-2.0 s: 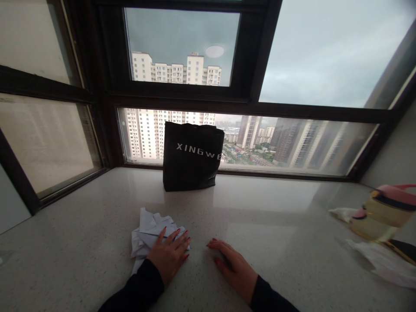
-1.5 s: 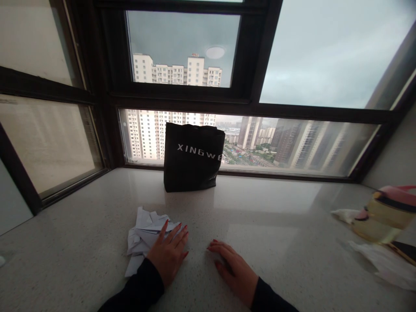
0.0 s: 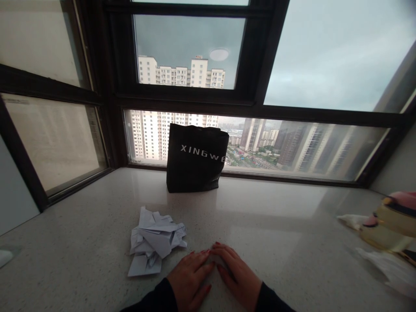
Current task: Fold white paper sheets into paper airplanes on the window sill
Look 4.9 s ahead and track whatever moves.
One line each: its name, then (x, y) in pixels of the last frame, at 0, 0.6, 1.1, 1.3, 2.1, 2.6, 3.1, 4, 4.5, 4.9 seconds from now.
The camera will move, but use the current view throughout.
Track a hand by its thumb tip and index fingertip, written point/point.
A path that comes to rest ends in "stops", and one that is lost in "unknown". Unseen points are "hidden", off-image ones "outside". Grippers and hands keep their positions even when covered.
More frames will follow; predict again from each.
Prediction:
pile of folded white papers: (153, 241) (153, 241) (165, 241) (175, 244) (182, 260) stops
triangular folded white paper: (159, 242) (165, 246) (168, 249) (183, 255) (195, 269) (202, 259) (218, 273) (221, 263) (218, 262) (217, 263)
long folded white paper: hidden hidden hidden hidden hidden (174, 229) (174, 229) (174, 229) (175, 229) (175, 219)
left hand: (208, 290)/(216, 268) (181, 235)/(188, 219) (160, 223)/(161, 215) (171, 230)/(173, 221) (183, 278)/(202, 243) (192, 263)/(207, 243) (209, 276)/(218, 258) (205, 270)/(207, 269) (172, 238)/(172, 220) (170, 229)/(173, 215)
right hand: (221, 269)/(210, 254) (221, 268)/(209, 256) (222, 269)/(209, 256) (222, 270)/(209, 257) (222, 270)/(208, 256) (222, 270)/(222, 240) (222, 276)/(215, 258) (222, 256)/(220, 264) (221, 253)/(218, 260) (220, 255)/(219, 264)

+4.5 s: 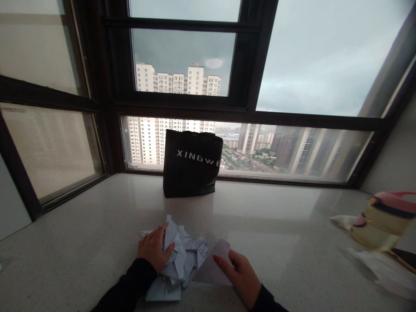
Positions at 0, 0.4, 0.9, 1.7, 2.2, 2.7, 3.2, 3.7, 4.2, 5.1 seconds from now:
triangular folded white paper: (214, 267) (213, 268) (214, 270) (213, 271) (213, 271) (213, 270) (213, 271) (217, 273) (212, 273) (213, 276)
pointed folded white paper: hidden hidden hidden hidden hidden (154, 237) (150, 217) (186, 227) (209, 250) hidden
long folded white paper: (171, 234) (171, 224) (164, 218) (171, 248) stops
left hand: (169, 243)/(168, 225) (166, 234)/(169, 220) (154, 224)/(154, 209) (155, 237)/(146, 234) (153, 229)/(149, 224) (156, 241)/(146, 242) (145, 213)/(140, 217) (185, 236)/(185, 230) (192, 251)/(212, 263) outside/(221, 277)
right hand: (217, 257)/(214, 264) (216, 259)/(215, 268) (216, 259)/(214, 268) (215, 260)/(214, 269) (215, 261)/(213, 268) (215, 260)/(212, 266) (215, 261)/(213, 268) (225, 265)/(219, 259) (222, 264)/(222, 275) (218, 263)/(220, 274)

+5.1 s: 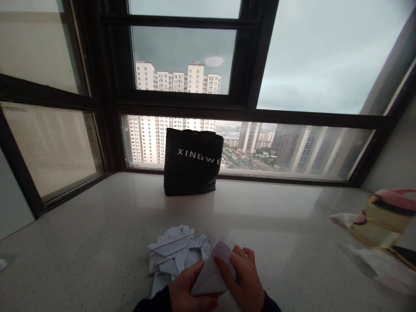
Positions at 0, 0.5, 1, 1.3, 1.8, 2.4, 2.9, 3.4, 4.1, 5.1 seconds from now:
triangular folded white paper: (213, 272) (213, 269) (213, 265) (215, 268) (223, 282) (223, 243) (222, 244) stops
creased rectangular folded white paper: hidden hidden hidden hidden hidden hidden hidden (171, 252) (173, 244) (182, 291)
left hand: (216, 309)/(221, 274) (211, 284)/(217, 264) (207, 272)/(213, 264) (207, 275)/(207, 267) (217, 304)/(223, 269) (177, 252)/(184, 233) (187, 258)/(178, 251) (164, 242)/(169, 225) (164, 221)/(166, 219) (171, 239)/(166, 229)
right hand: (218, 260)/(220, 270) (218, 261)/(220, 270) (216, 259)/(217, 248) (216, 265)/(211, 268) (223, 276)/(217, 270) (229, 240)/(224, 241) (228, 241)/(223, 242) stops

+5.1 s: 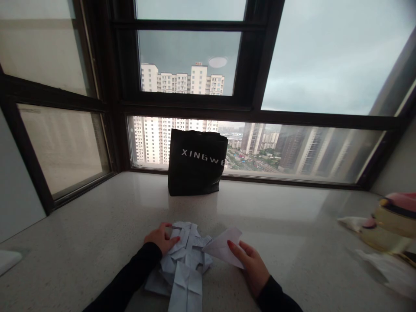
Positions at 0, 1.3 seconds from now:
triangular folded white paper: (226, 246) (227, 275)
left hand: (175, 238)/(170, 229) (226, 298)/(228, 281)
right hand: (231, 244)/(225, 241) (217, 265)/(214, 254)

